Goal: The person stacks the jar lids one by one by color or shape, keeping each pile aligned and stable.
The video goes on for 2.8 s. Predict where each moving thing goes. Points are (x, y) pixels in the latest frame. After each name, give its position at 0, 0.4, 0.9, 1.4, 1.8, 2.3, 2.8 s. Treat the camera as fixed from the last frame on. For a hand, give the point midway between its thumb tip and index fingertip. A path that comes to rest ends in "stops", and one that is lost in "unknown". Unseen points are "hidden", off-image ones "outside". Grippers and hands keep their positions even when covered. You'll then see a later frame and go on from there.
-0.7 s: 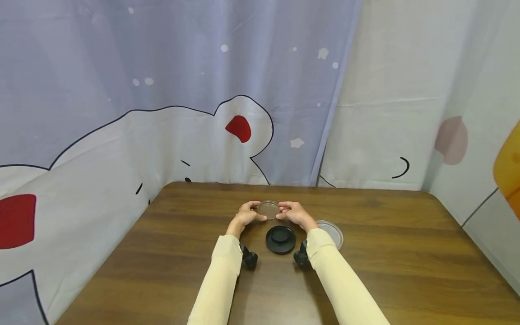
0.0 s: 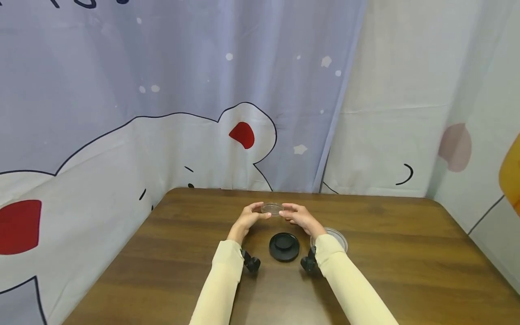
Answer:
small clear plastic lid: (272, 209) (277, 200) (299, 200) (318, 215) (324, 220) (328, 228) (329, 234)
left hand: (265, 207) (269, 199) (287, 199) (307, 214) (313, 221) (317, 229) (318, 235)
right hand: (279, 207) (284, 198) (306, 198) (325, 212) (331, 218) (335, 226) (336, 230)

